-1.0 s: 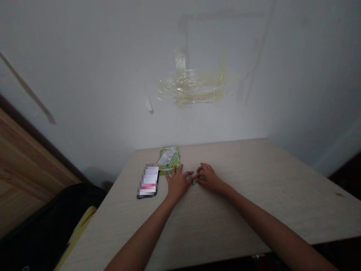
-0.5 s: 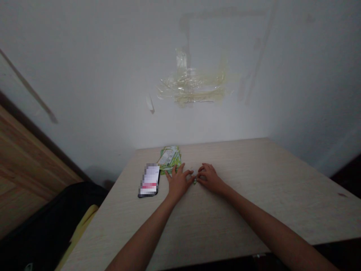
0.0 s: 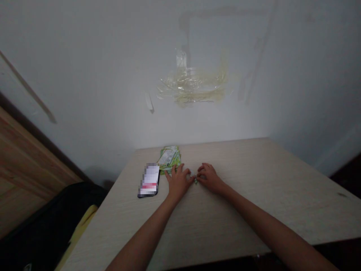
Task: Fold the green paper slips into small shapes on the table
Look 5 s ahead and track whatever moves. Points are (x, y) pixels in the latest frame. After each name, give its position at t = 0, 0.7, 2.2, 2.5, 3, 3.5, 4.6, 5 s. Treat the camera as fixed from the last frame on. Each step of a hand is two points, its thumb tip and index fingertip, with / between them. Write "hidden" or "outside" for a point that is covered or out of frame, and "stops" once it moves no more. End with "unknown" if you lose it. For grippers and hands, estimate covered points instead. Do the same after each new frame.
left hand: (194, 177)/(190, 174) (194, 177)/(190, 173) (195, 179)/(195, 172) stops
right hand: (197, 179)/(197, 179) (197, 181)/(196, 181) (201, 173)/(200, 173) (203, 172)/(202, 172) (202, 174)/(201, 173) (201, 173)/(201, 173) (200, 169)/(199, 167) (201, 170)/(200, 170)

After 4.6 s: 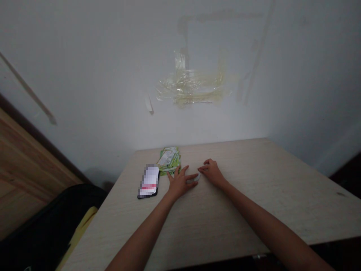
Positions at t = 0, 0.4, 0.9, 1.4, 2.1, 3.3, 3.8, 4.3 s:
small folded green and white paper slip: (199, 175) (199, 175) (199, 176) (197, 176) (203, 172) (216, 166) stops
left hand: (197, 183)/(197, 175) (197, 183)/(196, 175) (197, 183)/(197, 175) (195, 181)/(193, 171) (191, 179)/(190, 172) (183, 181)/(183, 175) (179, 182)/(177, 172) (179, 182)/(176, 173)
right hand: (199, 169)/(199, 168) (201, 171)/(200, 171) (201, 172)/(200, 171) (201, 173)/(200, 172) (210, 171)/(206, 170) (202, 175)/(198, 176) stops

